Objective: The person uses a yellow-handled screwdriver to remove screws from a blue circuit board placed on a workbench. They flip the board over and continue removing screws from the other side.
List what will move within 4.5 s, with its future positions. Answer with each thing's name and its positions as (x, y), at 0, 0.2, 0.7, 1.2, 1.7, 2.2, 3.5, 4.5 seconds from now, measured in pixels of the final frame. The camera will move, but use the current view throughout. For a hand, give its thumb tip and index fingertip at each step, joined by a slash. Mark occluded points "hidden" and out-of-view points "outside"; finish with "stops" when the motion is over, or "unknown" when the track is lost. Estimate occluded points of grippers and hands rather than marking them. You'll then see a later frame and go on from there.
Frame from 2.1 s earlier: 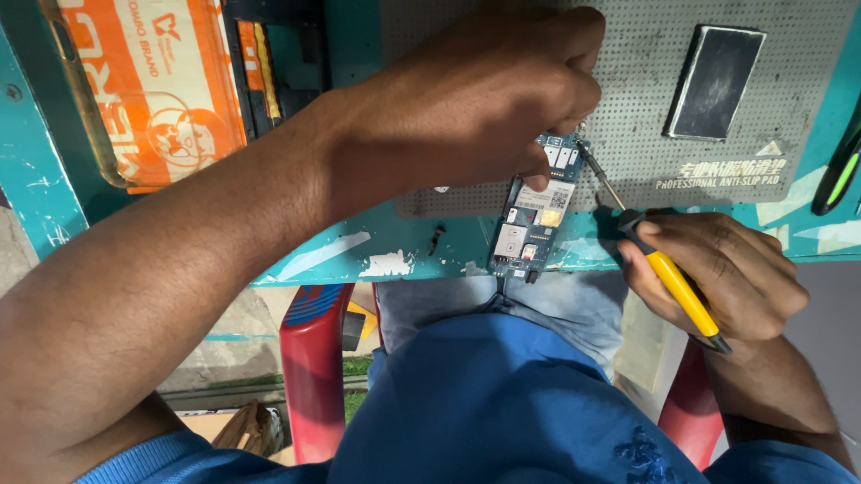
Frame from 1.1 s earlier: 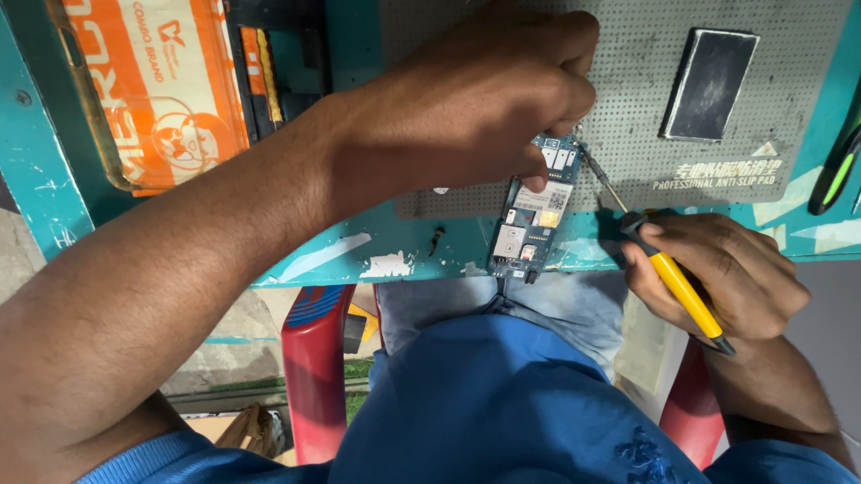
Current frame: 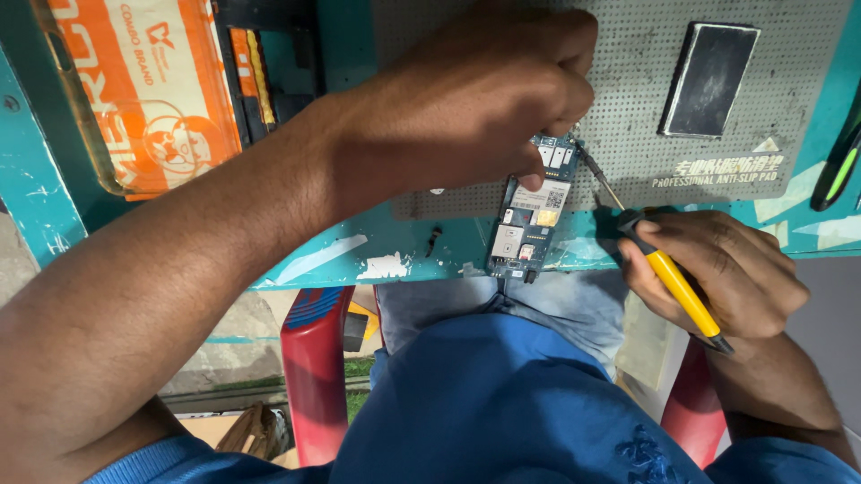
left hand: (542, 165)/(512, 132) (540, 170)/(519, 133) (538, 171)/(522, 127) (543, 166)/(513, 128) (540, 173)/(517, 129) (541, 173)/(515, 130) (539, 191)/(531, 130) (542, 190)/(530, 129)

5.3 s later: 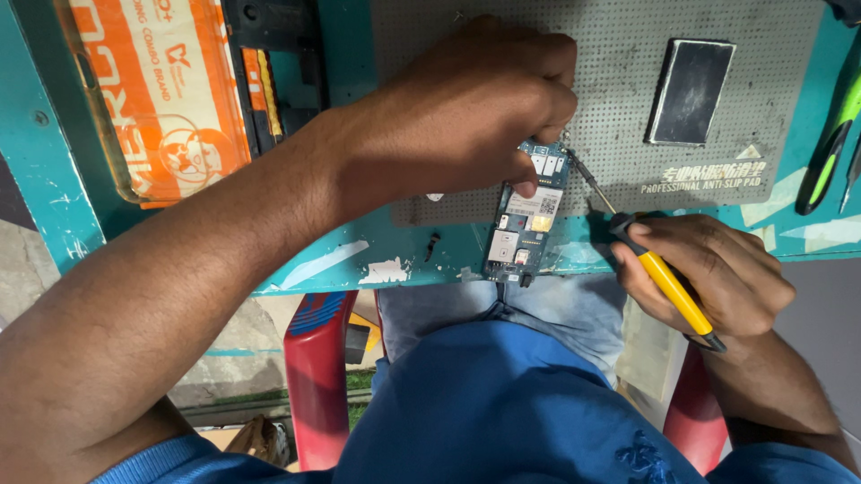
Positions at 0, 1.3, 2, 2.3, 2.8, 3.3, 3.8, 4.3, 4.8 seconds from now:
left hand: (533, 196)/(523, 141) (533, 197)/(524, 142) (533, 195)/(524, 143) (532, 195)/(523, 143) (530, 195)/(521, 143) (532, 195)/(521, 143) (531, 197)/(521, 142) (532, 199)/(527, 143) (497, 182)/(533, 132)

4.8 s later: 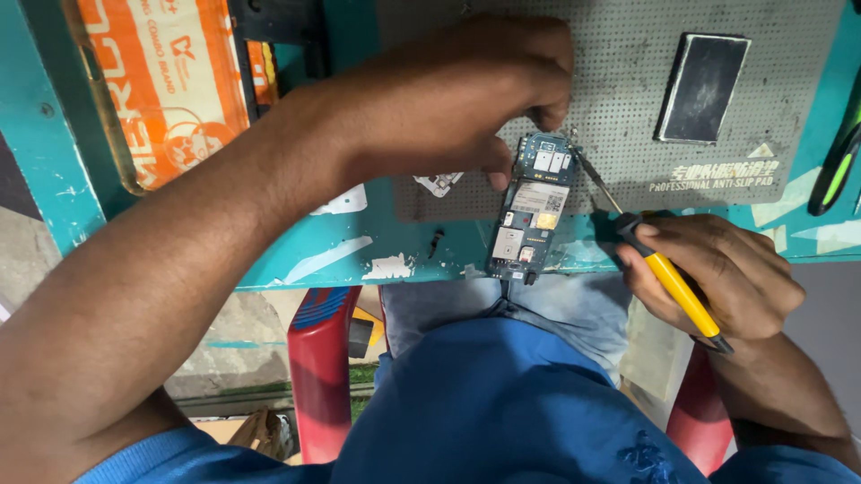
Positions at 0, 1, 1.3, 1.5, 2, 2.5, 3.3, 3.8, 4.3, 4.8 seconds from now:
yellow-handled screwdriver-like tool: (661, 265) (702, 273) (713, 278) (718, 283) (711, 278) (652, 282) (652, 275) (650, 277) (652, 277) (660, 277)
blue circuit board: (534, 207) (545, 219) (557, 221) (559, 223) (549, 216) (529, 222) (536, 218) stops
left hand: (507, 174)/(546, 122) (510, 250)/(548, 134) (555, 286)/(579, 108) (567, 297)/(561, 143) (562, 311)/(533, 175) (542, 302)/(511, 200) (548, 308)/(515, 212) (549, 308)/(515, 212) (544, 317)/(515, 216) (523, 310)/(508, 234)
right hand: (622, 244)/(654, 230) (670, 244)/(701, 231) (682, 243)/(711, 232) (685, 246)/(720, 237) (690, 250)/(721, 238) (616, 255)/(649, 244) (616, 252)/(652, 240) (614, 254)/(651, 241) (615, 254)/(653, 242) (624, 251)/(661, 241)

